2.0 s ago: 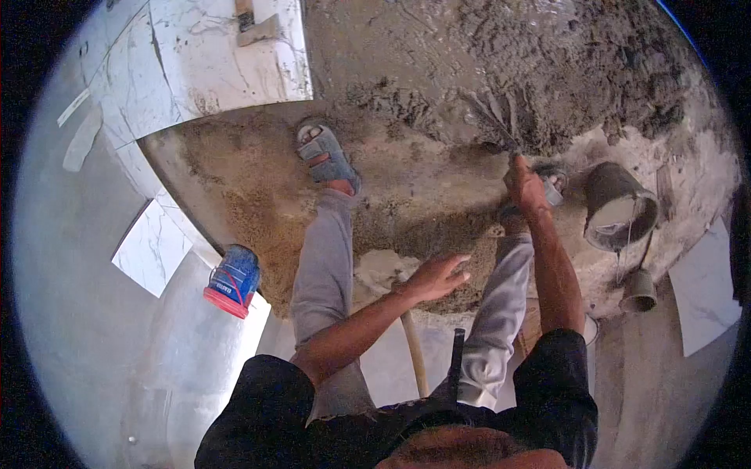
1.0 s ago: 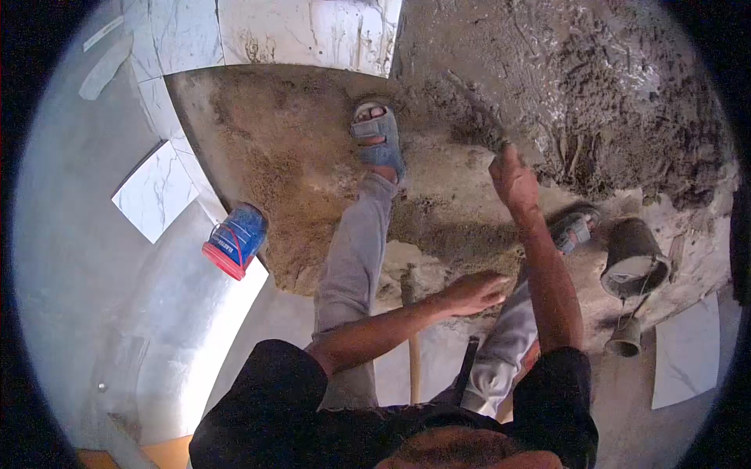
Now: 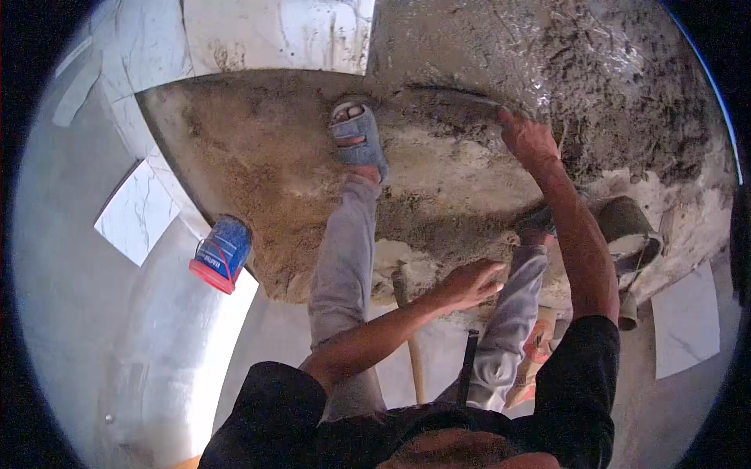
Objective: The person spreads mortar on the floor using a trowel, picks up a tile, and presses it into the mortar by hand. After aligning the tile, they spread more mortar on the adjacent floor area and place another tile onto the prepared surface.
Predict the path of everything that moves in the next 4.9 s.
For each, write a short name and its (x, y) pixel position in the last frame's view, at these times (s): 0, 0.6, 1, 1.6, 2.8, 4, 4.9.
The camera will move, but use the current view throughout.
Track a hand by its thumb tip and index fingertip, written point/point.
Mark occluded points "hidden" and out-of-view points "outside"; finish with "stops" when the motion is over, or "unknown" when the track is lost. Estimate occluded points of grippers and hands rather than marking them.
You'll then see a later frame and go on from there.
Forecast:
metal trowel with wooden handle: (467, 98) (546, 141) (581, 155) (595, 162) (600, 164) outside outside
right hand: (515, 127)/(515, 113) (578, 178)/(578, 160) (596, 185)/(598, 170) (589, 196)/(600, 186) (595, 181)/(586, 181) outside outside

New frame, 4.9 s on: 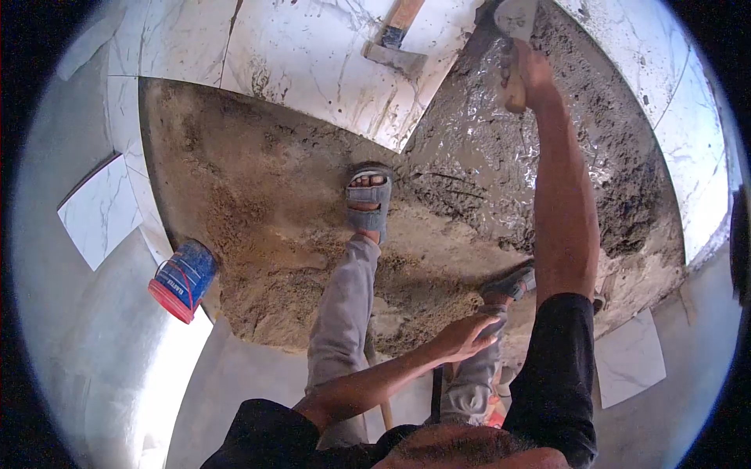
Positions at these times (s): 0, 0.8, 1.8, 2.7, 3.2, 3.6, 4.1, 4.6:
metal trowel with wooden handle: (515, 33) (549, 45) (533, 29) (546, 36) (550, 48) (515, 32) (529, 26) (523, 29)
right hand: (515, 37)/(508, 49) (558, 69)/(565, 63) (537, 37)/(536, 42) (560, 49)/(559, 65) (558, 61)/(555, 75) (519, 47)/(514, 58) (531, 31)/(531, 39) (532, 39)/(530, 45)

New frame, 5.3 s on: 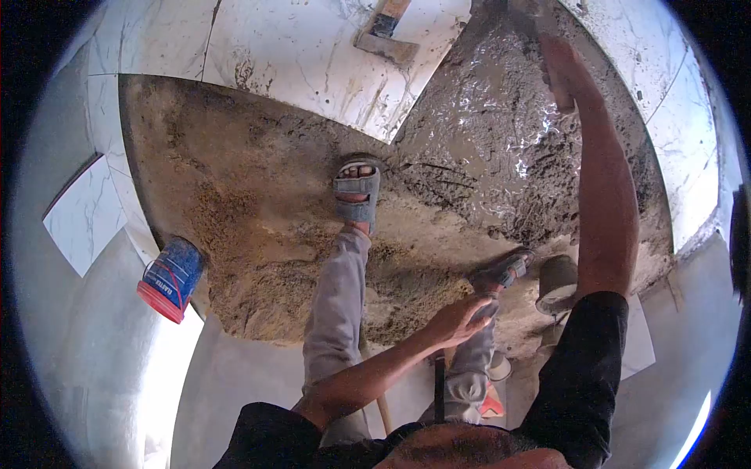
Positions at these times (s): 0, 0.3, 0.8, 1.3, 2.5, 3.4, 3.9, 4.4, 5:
metal trowel with wooden handle: (535, 20) (542, 20) outside (560, 49) (549, 72) (515, 182) (502, 172) (545, 66) (568, 77)
right hand: (564, 36)/(541, 45) (566, 32)/(573, 36) (590, 7)/(597, 0) (599, 78)/(601, 66) (548, 98)/(554, 95) (539, 216)/(542, 207) (530, 204)/(532, 196) (545, 93)/(553, 91) (561, 106)/(565, 105)

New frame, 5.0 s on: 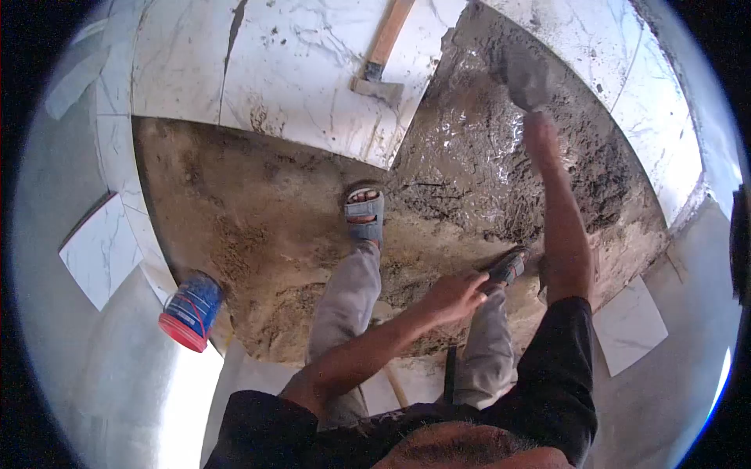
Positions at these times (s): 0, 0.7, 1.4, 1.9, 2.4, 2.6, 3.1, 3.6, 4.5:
metal trowel with wooden handle: (528, 89) (521, 75) (491, 53) (538, 96) (499, 53) (483, 45) (541, 92) (477, 40) (491, 51)
left hand: (482, 294)/(483, 271) (427, 84)/(412, 48) (350, 100)/(346, 52) stops
right hand: (525, 115)/(529, 114) (517, 98)/(519, 103) (508, 80)/(509, 82) (530, 109)/(526, 105) (495, 57)/(485, 62) (466, 55)/(466, 56) (541, 101)/(539, 109) (472, 40)/(462, 45) (493, 67)/(490, 76)

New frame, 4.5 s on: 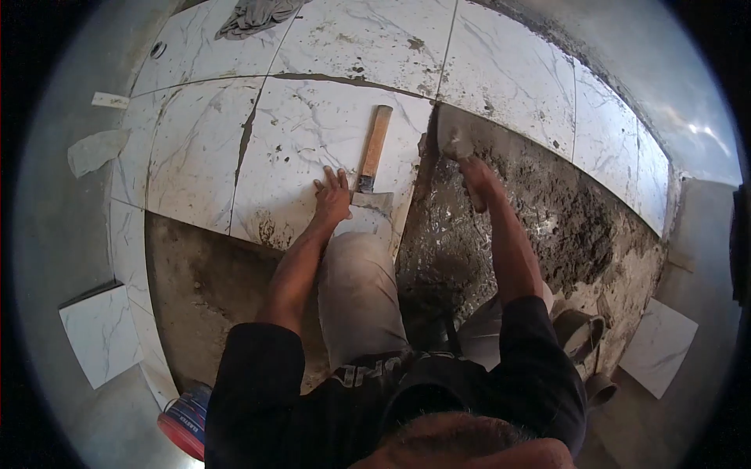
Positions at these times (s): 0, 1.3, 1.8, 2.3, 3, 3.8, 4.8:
metal trowel with wooden handle: (458, 144) (541, 183) (451, 145) (449, 147) (455, 141) (451, 150) (498, 165)
right hand: (462, 157)/(462, 167) (534, 192)/(537, 194) (443, 158)/(441, 158) (459, 164)/(456, 174) (467, 151)/(466, 160) (465, 170)/(464, 178) (512, 186)/(513, 190)

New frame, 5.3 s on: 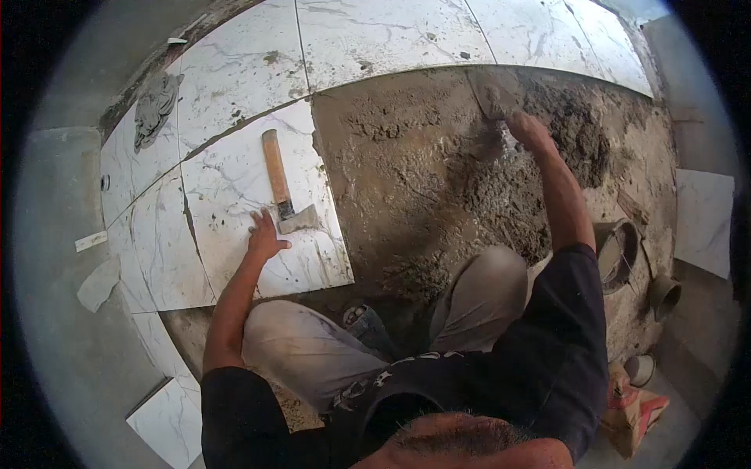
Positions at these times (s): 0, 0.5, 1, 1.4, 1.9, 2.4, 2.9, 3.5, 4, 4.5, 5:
metal trowel with wooden handle: (493, 106) (427, 110) (492, 108) (497, 102) (407, 113) (510, 105) (561, 137) (553, 154) (501, 103) (507, 102) (471, 106)
right hand: (510, 116)/(514, 123) (432, 130)/(431, 133) (508, 115)/(511, 114) (499, 114)/(497, 114) (414, 129)/(421, 131) (512, 112)/(515, 121) (559, 147)/(562, 157) (559, 169)/(559, 176) (517, 122)/(525, 125) (518, 113)/(520, 122) (480, 119)/(485, 123)

